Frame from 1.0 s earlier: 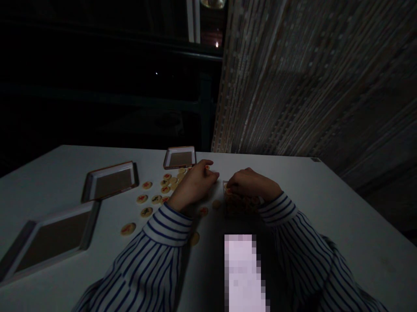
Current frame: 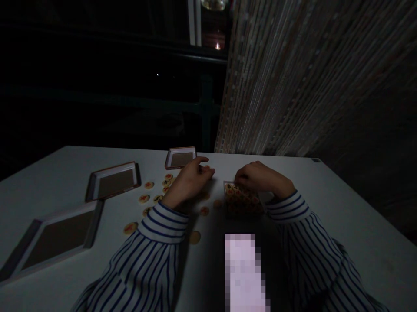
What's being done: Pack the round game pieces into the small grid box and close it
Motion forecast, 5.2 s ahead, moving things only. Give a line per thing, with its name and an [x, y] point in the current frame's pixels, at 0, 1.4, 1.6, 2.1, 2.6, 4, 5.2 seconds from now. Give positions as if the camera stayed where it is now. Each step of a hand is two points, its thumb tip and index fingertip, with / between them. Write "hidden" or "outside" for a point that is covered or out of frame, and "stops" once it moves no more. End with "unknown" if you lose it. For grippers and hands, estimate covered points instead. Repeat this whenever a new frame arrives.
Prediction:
round wooden game piece with red character: hidden hidden hidden hidden [146, 187] [155, 172] [221, 163]
left hand: [216, 171]/[211, 161] [139, 170]/[143, 166] [139, 182]/[143, 179] [144, 187]/[146, 187] [146, 188]/[147, 189] [159, 176]/[159, 171] [226, 163]/[221, 162]
right hand: [239, 180]/[237, 182] [209, 171]/[205, 171] [186, 169]/[184, 171] [159, 180]/[155, 181] [158, 184]/[154, 187] [175, 174]/[153, 172] [226, 165]/[220, 163]

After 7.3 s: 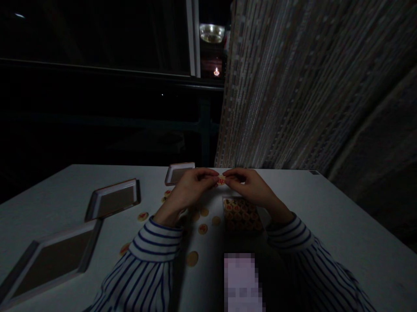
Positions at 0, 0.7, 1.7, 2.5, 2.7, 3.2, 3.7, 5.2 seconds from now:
round wooden game piece with red character: [221, 180] [222, 181] [221, 181] [222, 183] [222, 183] [221, 180] [221, 180] [230, 200]
left hand: [221, 178]/[220, 176] [222, 178]/[222, 179] [222, 178]/[220, 175] [223, 180]/[223, 178] [224, 181]/[223, 178] [220, 179]/[220, 176] [220, 180]/[221, 178] [214, 185]/[216, 182]
right hand: [226, 181]/[221, 176] [226, 181]/[222, 179] [227, 180]/[222, 174] [227, 183]/[220, 180] [226, 182]/[220, 180] [224, 184]/[218, 178] [222, 185]/[217, 179] [234, 201]/[231, 200]

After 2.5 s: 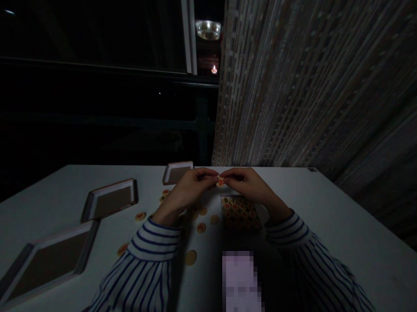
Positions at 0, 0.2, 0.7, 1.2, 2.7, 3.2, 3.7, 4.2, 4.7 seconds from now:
round wooden game piece with red character: [220, 181] [220, 181] [219, 179] [218, 179] [229, 198] stops
left hand: [220, 178]/[220, 176] [221, 179]/[220, 176] [218, 178]/[218, 175] [218, 178]/[219, 177] [213, 184]/[214, 181] stops
right hand: [225, 181]/[218, 178] [224, 180]/[218, 178] [222, 183]/[216, 176] [220, 184]/[215, 177] [232, 199]/[230, 198] [233, 198]/[229, 196] [231, 199]/[226, 196] stops

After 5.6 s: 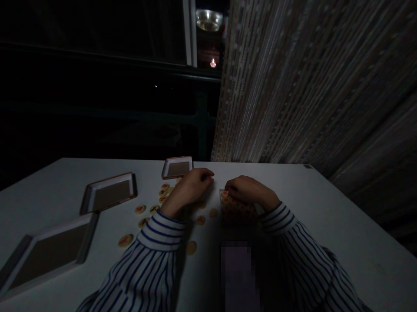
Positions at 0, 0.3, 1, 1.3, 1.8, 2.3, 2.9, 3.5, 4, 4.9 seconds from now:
left hand: [213, 179]/[214, 176] [216, 183]/[217, 180] [208, 215]/[211, 207] [208, 227]/[211, 223] [212, 237]/[212, 241] [212, 240]/[215, 241] [209, 234]/[212, 236] [163, 181]/[168, 181] [155, 176]/[159, 174] [156, 180]/[161, 180]
right hand: [231, 192]/[227, 191] [235, 195]/[233, 194] [239, 263]/[240, 247] [244, 237]/[249, 241] [247, 238]/[242, 239] [246, 238]/[241, 236] [247, 235]/[243, 233] [222, 188]/[218, 189] [197, 175]/[194, 173] [185, 173]/[186, 176]

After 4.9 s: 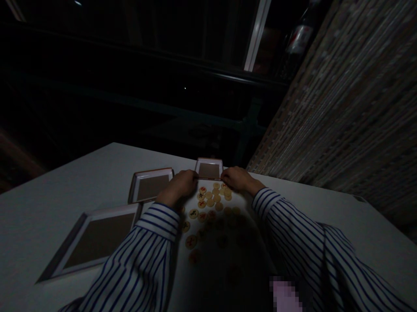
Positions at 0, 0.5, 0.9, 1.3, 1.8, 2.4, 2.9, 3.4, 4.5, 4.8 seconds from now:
round wooden game piece with red character: hidden hidden [225, 184] [225, 184] [226, 184] [241, 180] [266, 196] [285, 206] [296, 200] [297, 199]
left hand: [196, 180]/[199, 180] [199, 178]/[203, 177] [200, 175]/[203, 173] [201, 176]/[204, 174] [204, 176]/[207, 174] [215, 171]/[216, 168] [246, 181]/[242, 184] [291, 207]/[287, 208] [304, 200]/[305, 199] [297, 200]/[296, 194]
right hand: [224, 178]/[223, 181] [226, 185]/[226, 185] [228, 187]/[226, 188] [227, 188]/[226, 187] [228, 186]/[227, 184] [242, 184]/[242, 178] [267, 203]/[269, 195] [285, 214]/[285, 205] [303, 209]/[293, 196] [303, 208]/[295, 197]

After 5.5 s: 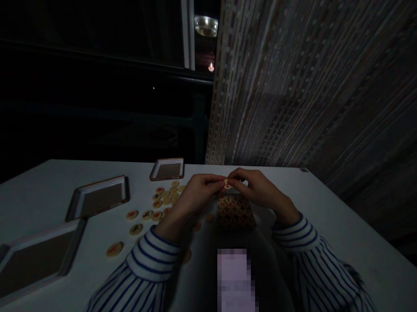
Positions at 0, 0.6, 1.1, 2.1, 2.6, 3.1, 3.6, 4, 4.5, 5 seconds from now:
round wooden game piece with red character: [227, 184] [227, 184] [231, 192] [231, 196] [231, 196] [230, 197] [230, 197] [230, 197] hidden hidden
left hand: [229, 183]/[230, 181] [227, 185]/[227, 182] [213, 189]/[214, 182] [210, 191]/[213, 188] [208, 191]/[212, 187] [210, 191]/[213, 187] [211, 190]/[213, 187] [209, 192]/[213, 188] [216, 207]/[220, 203] [217, 204]/[221, 201]
right hand: [230, 182]/[226, 183] [229, 189]/[224, 181] [234, 195]/[230, 192] [233, 198]/[231, 198] [233, 198]/[230, 197] [233, 199]/[229, 198] [233, 199]/[229, 199] [232, 199]/[229, 199] [230, 197]/[226, 197] [231, 198]/[225, 198]

